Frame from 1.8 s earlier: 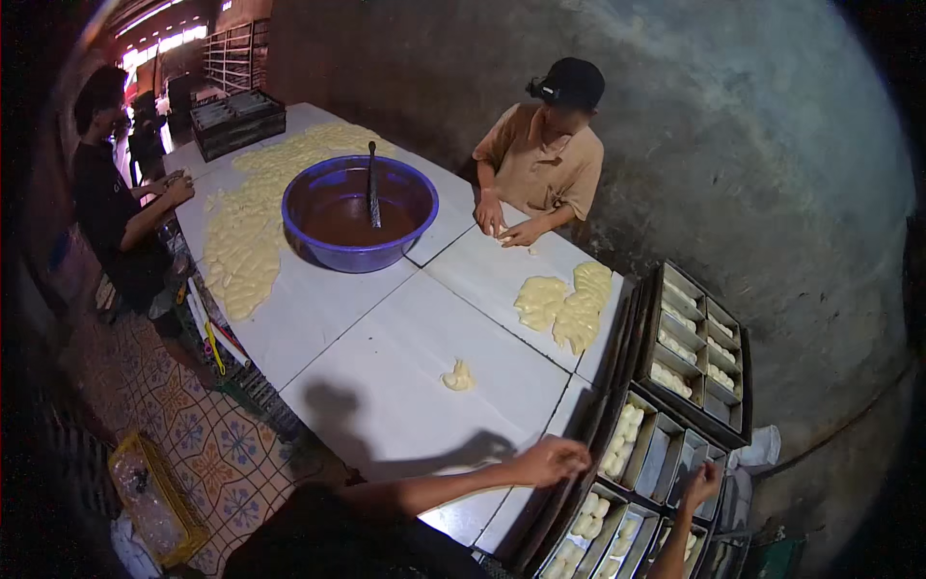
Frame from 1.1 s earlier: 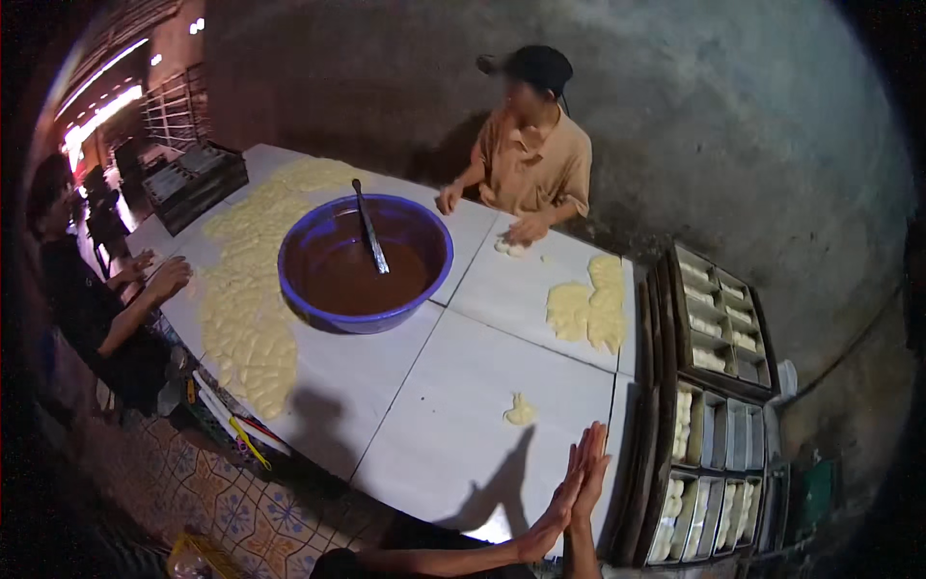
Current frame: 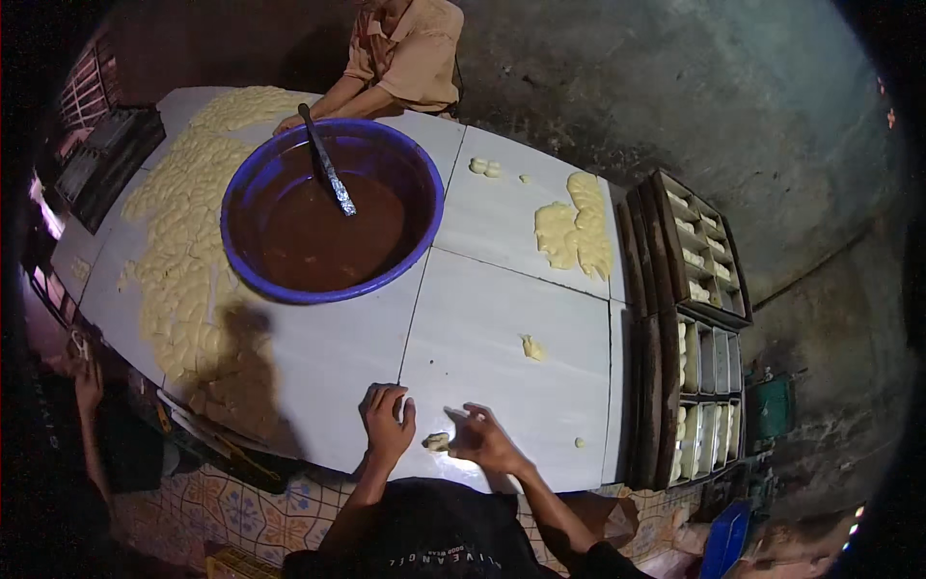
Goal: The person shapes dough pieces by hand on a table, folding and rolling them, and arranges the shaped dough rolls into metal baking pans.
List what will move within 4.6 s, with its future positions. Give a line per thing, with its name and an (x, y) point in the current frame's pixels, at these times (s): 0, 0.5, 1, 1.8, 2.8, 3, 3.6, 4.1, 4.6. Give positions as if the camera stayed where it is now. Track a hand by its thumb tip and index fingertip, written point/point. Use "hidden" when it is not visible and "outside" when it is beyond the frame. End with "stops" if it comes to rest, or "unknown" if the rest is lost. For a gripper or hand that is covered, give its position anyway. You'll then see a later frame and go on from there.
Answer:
small pale dough piece: (437, 441) (437, 441) (439, 421) (421, 398) (441, 331) (428, 355) (448, 419) (462, 393) hidden
small pale dough piece: (534, 349) (517, 360) (514, 409) (514, 409) (514, 409) (514, 409) (514, 409) (514, 409) (489, 404)
left hand: (407, 397)/(404, 388) (406, 400)/(406, 393) (440, 422)/(443, 406) (421, 400)/(418, 391) (403, 274)/(437, 306) (420, 337)/(425, 335) (443, 399)/(440, 406) (428, 397)/(417, 379) (459, 407)/(457, 386)
right hand: (451, 447)/(456, 418) (516, 361)/(518, 353) (534, 413)/(537, 395) (438, 373)/(416, 366) (455, 343)/(431, 331) (440, 361)/(432, 351) (449, 403)/(446, 395) (471, 396)/(469, 378) (486, 411)/(485, 389)

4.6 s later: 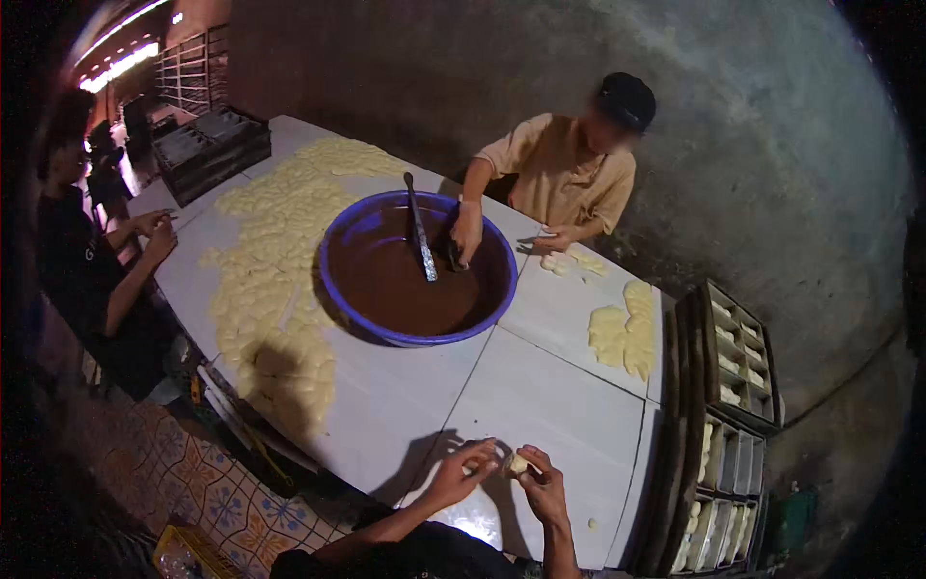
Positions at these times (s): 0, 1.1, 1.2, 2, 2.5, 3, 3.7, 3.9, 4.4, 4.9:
small pale dough piece: (518, 463) (430, 332) (472, 323) (501, 460) (500, 510) (528, 477) (503, 448) stops
left hand: (490, 461)/(493, 443) (441, 285)/(458, 291) (462, 288)/(473, 310) (498, 449)/(495, 453) (494, 502)/(505, 471) (512, 440)/(508, 403) (358, 455)/(355, 444) (357, 434)/(352, 422) (337, 309)/(338, 293) (352, 311)/(349, 295)
right hand: (513, 471)/(517, 452) (497, 435)/(509, 404) (505, 427)/(514, 404) (504, 456)/(503, 446) (510, 506)/(505, 490) (535, 478)/(540, 469) (517, 439)/(512, 423) (439, 427)/(434, 412) (390, 410)/(384, 402) (389, 405)/(385, 401)

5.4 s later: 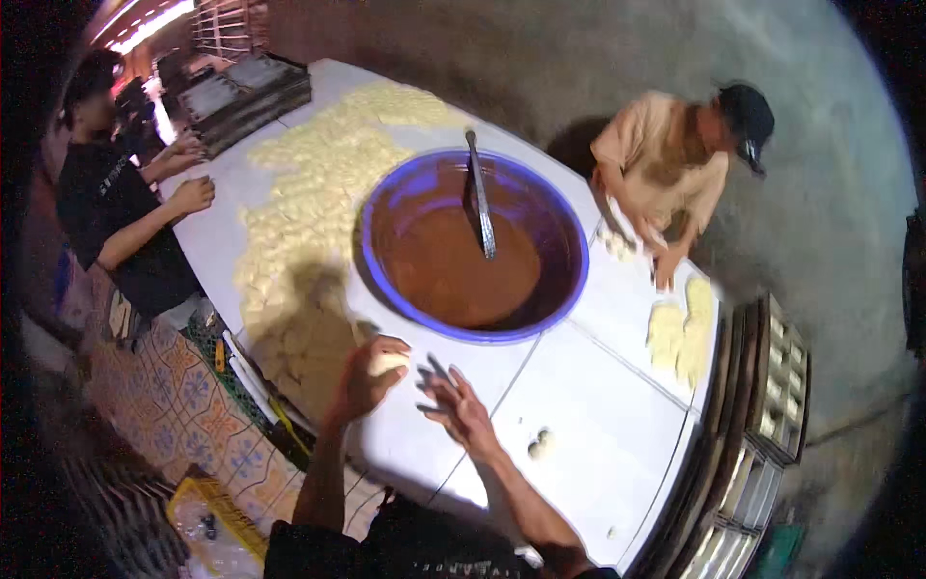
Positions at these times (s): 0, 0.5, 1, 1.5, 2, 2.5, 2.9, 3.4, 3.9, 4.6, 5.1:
stretchy pale dough lump: (388, 363) (492, 435) (470, 402) (494, 424) (518, 431) (446, 427) (429, 418) (428, 415) (411, 422) (514, 452) (546, 437)
small torn dough scrap: hidden (566, 471) (611, 462) stops
ragged pale dough piece: hidden hidden hidden hidden (570, 434) (668, 464) (630, 443) (587, 418) stops
small pale dough portion: hidden hidden hidden hidden hidden (488, 438) (481, 443) (478, 444) (527, 488) hidden hidden
left hand: (404, 363)/(404, 347) (492, 420)/(496, 410) (463, 396)/(469, 378) (487, 410)/(493, 373) (511, 433)/(517, 412) (457, 412)/(452, 414) (437, 419)/(440, 402) (438, 413)/(439, 414) (394, 389)/(404, 403) (517, 455)/(520, 433) (481, 408)/(541, 417)
right hand: (457, 399)/(448, 368) (562, 463)/(562, 458) (637, 487)/(642, 473) (513, 419)/(515, 408) (587, 429)/(594, 406) (706, 460)/(707, 431) (613, 431)/(638, 409) (572, 429)/(596, 405) (528, 476)/(521, 477) (528, 449)/(531, 432) (534, 454)/(523, 410)

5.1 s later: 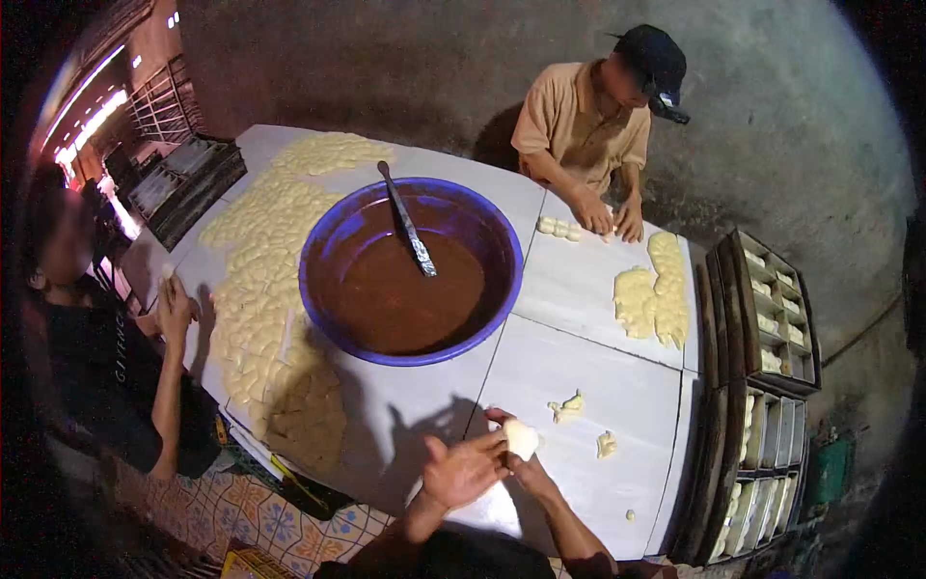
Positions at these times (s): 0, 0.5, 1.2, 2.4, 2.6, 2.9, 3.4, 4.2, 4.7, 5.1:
stretchy pale dough lump: (519, 439) (443, 338) (513, 456) (546, 471) stops
small pale dough portion: hidden hidden hidden (530, 495) (510, 473) (509, 447) (484, 339) (494, 427) (509, 480) (526, 480)
left hand: (439, 424)/(507, 421) (471, 285)/(463, 324) (505, 456)/(509, 444) (486, 476)/(490, 462) (504, 475)/(504, 454) (491, 459)/(493, 453) (452, 308)/(473, 312) (492, 432)/(493, 413) (514, 473)/(506, 460) (474, 478)/(472, 459)
right hand: (506, 458)/(495, 417) (512, 441)/(508, 398) (519, 452)/(521, 438) (523, 495)/(529, 476) (505, 482)/(508, 463) (501, 454)/(503, 432) (537, 468)/(533, 399) (503, 445)/(506, 423) (517, 477)/(514, 464) (528, 487)/(525, 466)

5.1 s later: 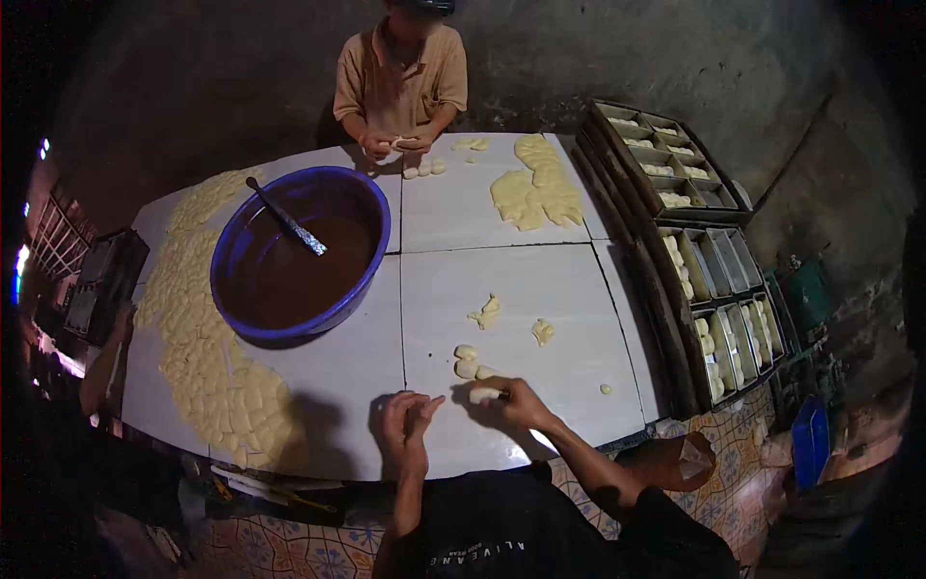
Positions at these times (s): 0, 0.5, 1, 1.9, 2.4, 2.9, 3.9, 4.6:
small torn dough scrap: (543, 331) (543, 331) (543, 331) (543, 331) (543, 331) (543, 331) (539, 325) (456, 398)
small pale dough portion: (483, 395) hidden hidden hidden (684, 265) (684, 265) hidden hidden
left hand: (427, 408)/(416, 391) (399, 444)/(397, 436) (391, 445)/(384, 439) (385, 450)/(378, 447) (385, 457)/(378, 453) (383, 451)/(377, 449) (405, 442)/(396, 442) (455, 397)/(455, 376)
right hand: (485, 398)/(472, 381) (482, 377)/(483, 348) (446, 360)/(450, 350) (690, 233)/(697, 221) (691, 290)/(690, 298) (709, 266)/(705, 279) (545, 326)/(544, 312) (469, 398)/(468, 363)

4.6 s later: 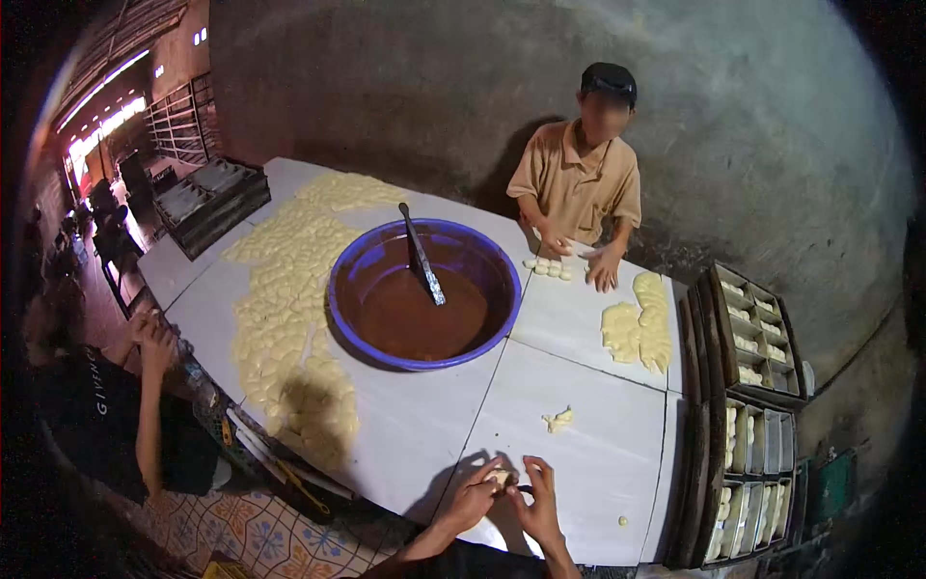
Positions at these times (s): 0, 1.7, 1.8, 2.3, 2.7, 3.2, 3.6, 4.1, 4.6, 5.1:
small torn dough scrap: (501, 479) (505, 431) (503, 441) (517, 487) (531, 471) stops
ragged pale dough piece: (558, 420) (558, 420) (558, 420) (558, 420) (558, 420) (535, 428) (559, 471) (563, 473) (528, 378) (484, 334)
left hand: (495, 478)/(503, 460) (491, 410)/(502, 414) (505, 447)/(505, 430) (514, 485)/(506, 471) (483, 475)/(480, 463) (499, 480)/(502, 477) (548, 472)/(555, 472) (549, 470)/(553, 464) (480, 332)/(518, 358) (484, 302)/(471, 341)
right hand: (510, 484)/(524, 456) (509, 444)/(506, 432) (506, 466)/(504, 446) (518, 484)/(519, 471) (522, 478)/(520, 460) (533, 428)/(533, 422) (559, 475)/(561, 463) (574, 459)/(569, 453) (598, 465)/(564, 416) (571, 452)/(566, 427)

